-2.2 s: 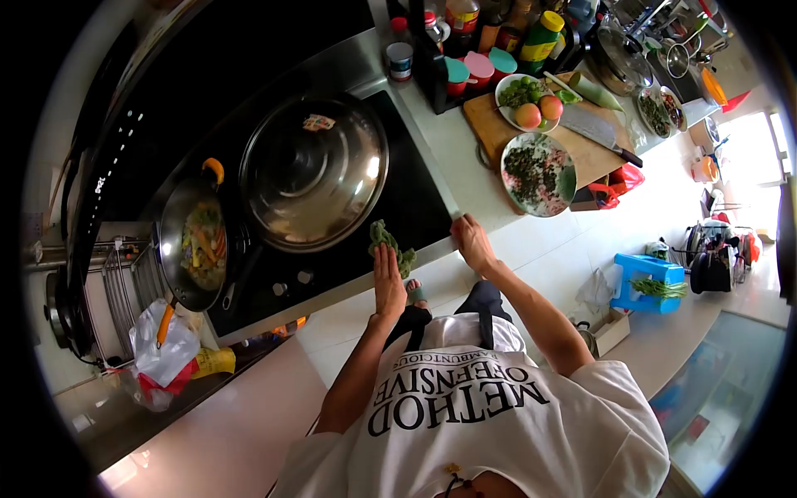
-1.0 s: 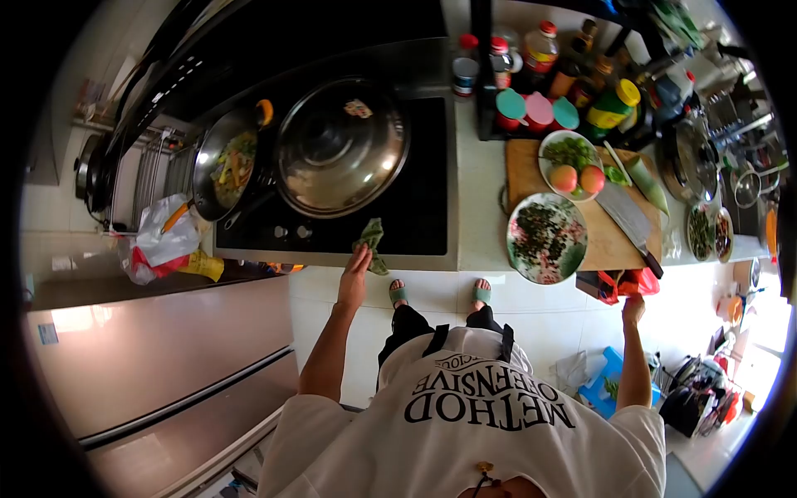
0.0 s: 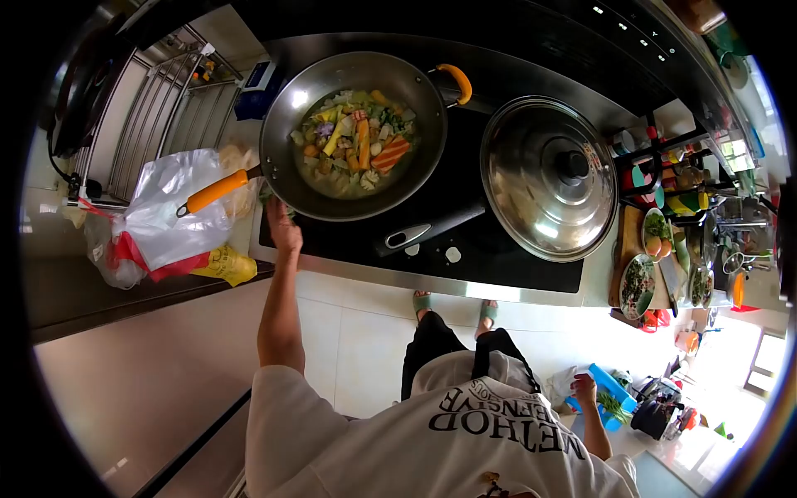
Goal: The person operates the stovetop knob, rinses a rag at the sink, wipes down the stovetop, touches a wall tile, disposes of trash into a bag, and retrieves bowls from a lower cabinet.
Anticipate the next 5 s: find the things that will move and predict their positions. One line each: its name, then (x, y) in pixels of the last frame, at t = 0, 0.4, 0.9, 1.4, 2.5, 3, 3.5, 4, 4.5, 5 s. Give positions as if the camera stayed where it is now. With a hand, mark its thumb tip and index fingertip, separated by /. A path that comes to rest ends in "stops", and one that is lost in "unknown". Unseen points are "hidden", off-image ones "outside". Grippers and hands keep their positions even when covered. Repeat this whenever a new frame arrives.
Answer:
green cleaning rag: (269, 197) (342, 209) (457, 231) (503, 258) (244, 213) (273, 238) (314, 233) (363, 228) (382, 250) (330, 224)
left hand: (286, 220)/(280, 199) (386, 230)/(390, 209) (454, 240)/(467, 234) (500, 268)/(508, 260) (246, 221)/(240, 216) (268, 243)/(269, 231) (279, 183)/(280, 179) (356, 224)/(359, 218) (375, 242)/(384, 240) (320, 219)/(326, 213)
right hand: (577, 383)/(574, 378) (564, 373)/(562, 367) (560, 367)/(556, 361) (560, 366)/(556, 363) (540, 368)/(535, 366) (512, 366)/(508, 364) (506, 383)/(503, 379) (503, 372)/(499, 368) (486, 381)/(484, 377) (481, 378)/(479, 373)

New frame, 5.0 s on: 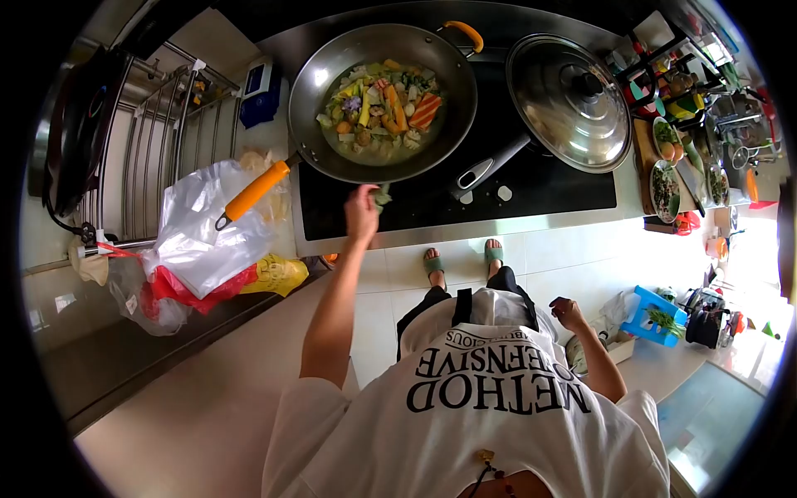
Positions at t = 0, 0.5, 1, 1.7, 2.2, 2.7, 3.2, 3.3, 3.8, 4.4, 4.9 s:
green cleaning rag: (379, 195) (406, 195) (403, 199) (399, 204) (451, 213) (460, 210) (416, 211) (415, 210) (485, 217) (479, 242) (438, 196)
left hand: (368, 193)/(372, 186) (397, 198)/(401, 187) (304, 164)/(306, 163) (396, 207)/(395, 201) (443, 227)/(448, 199) (465, 212)/(455, 205) (421, 210)/(414, 201) (420, 212)/(417, 202) (482, 222)/(484, 212) (479, 247)/(479, 231) (432, 190)/(435, 185)
right hand: (554, 311)/(551, 307) (557, 321)/(553, 318) (562, 327)/(560, 323) (549, 316)/(547, 313) (550, 333)/(547, 330) (572, 316)/(570, 313) (582, 310)/(580, 307) (580, 313)/(578, 311) (558, 303)/(557, 297) (498, 231)/(498, 229) (515, 255)/(511, 257)

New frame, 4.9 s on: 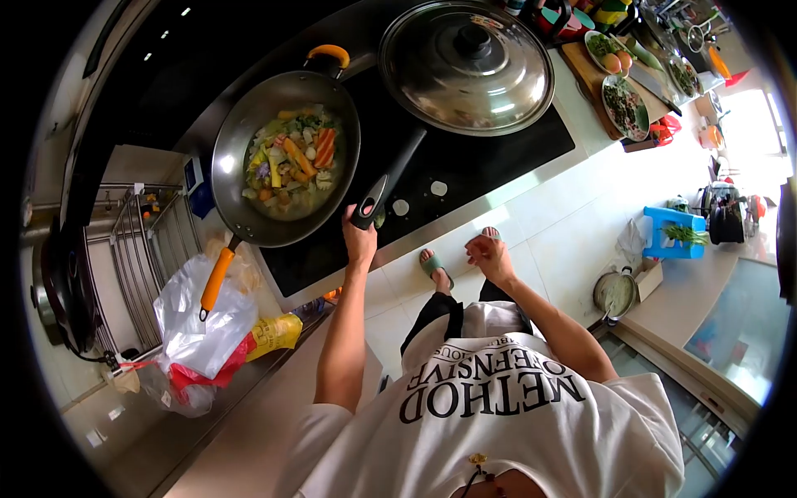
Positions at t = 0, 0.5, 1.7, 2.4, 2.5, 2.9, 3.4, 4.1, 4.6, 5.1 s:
green cleaning rag: (376, 217) (424, 222) (394, 262) (395, 267) (398, 267) (402, 269) (402, 271) (403, 251) (459, 191) (420, 157)
left hand: (368, 214)/(369, 207) (416, 226)/(418, 218) (390, 268)/(387, 256) (389, 274)/(387, 262) (392, 274)/(390, 263) (398, 276)/(395, 265) (398, 278)/(396, 268) (399, 258)/(396, 248) (461, 196)/(458, 186) (423, 161)/(423, 148)
right hand: (470, 246)/(469, 248) (488, 245)/(486, 238) (446, 230)/(433, 212) (451, 234)/(445, 208) (445, 236)/(438, 211) (450, 231)/(434, 209) (434, 220)/(431, 218) (474, 217)/(473, 214) (590, 254)/(590, 254) (640, 255)/(641, 255)

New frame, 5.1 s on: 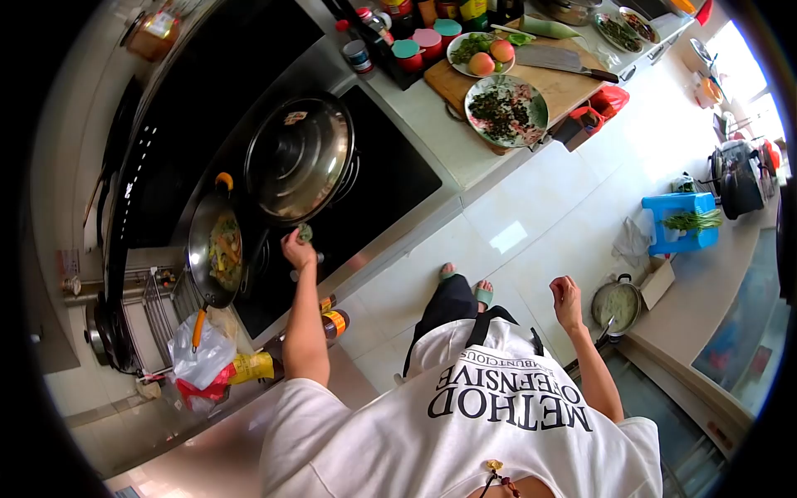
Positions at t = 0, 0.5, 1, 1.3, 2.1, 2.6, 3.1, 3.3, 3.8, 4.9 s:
green cleaning rag: (304, 234) (349, 232) (416, 181) stops
left hand: (299, 239)/(297, 229) (349, 238)/(348, 223) (422, 183)/(410, 170) (451, 192)/(426, 178) (486, 308)/(469, 296) (500, 325)/(488, 316) (505, 293)/(500, 286) (498, 293)/(492, 286) (499, 293)/(494, 287) (523, 304)/(519, 298)
right hand: (555, 285)/(556, 286) (558, 265)/(559, 265) (616, 108)/(616, 112) (603, 106)/(600, 107) (617, 159)/(614, 149) (513, 268)/(510, 262) (462, 247)/(460, 243) (453, 239)/(452, 235) (451, 236)/(452, 237) (495, 274)/(496, 274)

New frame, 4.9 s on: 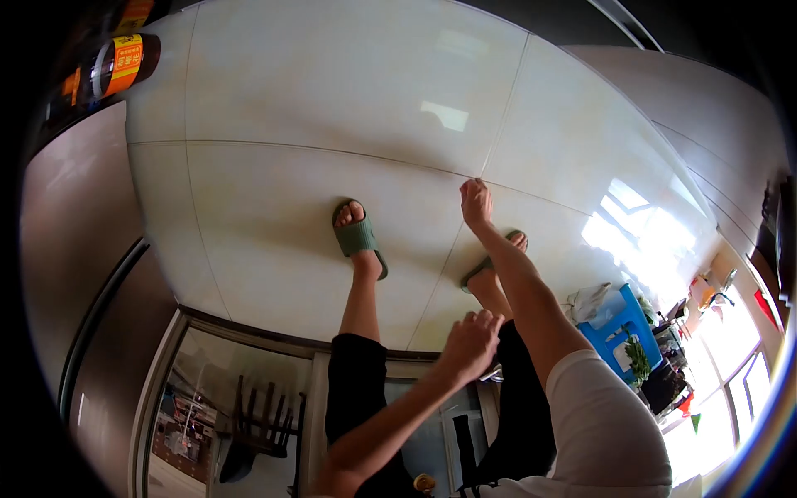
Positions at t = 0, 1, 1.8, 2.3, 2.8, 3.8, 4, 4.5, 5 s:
left hand: (496, 339)/(498, 316) outside unknown

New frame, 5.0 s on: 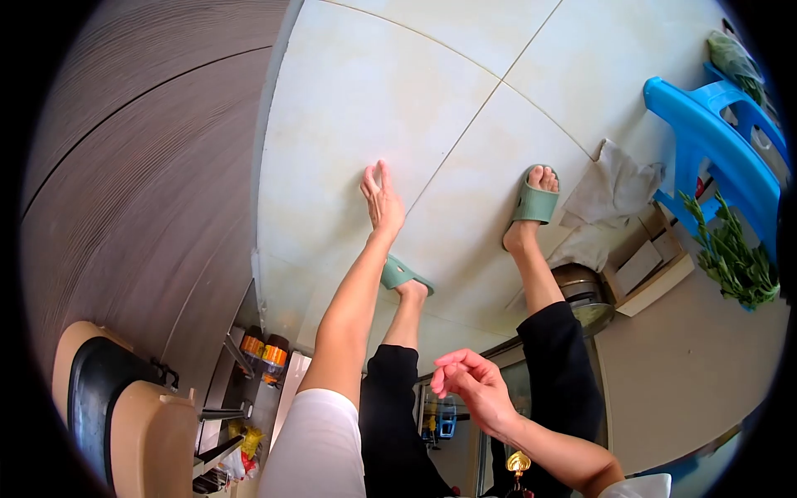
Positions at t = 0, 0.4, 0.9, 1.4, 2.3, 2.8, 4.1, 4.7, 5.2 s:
left hand: (387, 197)/(379, 160) (439, 190)/(407, 161) (459, 185)/(443, 151) (413, 167)/(412, 167) (427, 212)/(425, 216) (649, 150)/(644, 153) outside stops
right hand: (451, 367)/(438, 364) (456, 366)/(442, 365) (470, 362)/(458, 362) (464, 361)/(452, 361) (467, 345)/(453, 339) (549, 98)/(545, 90) unknown

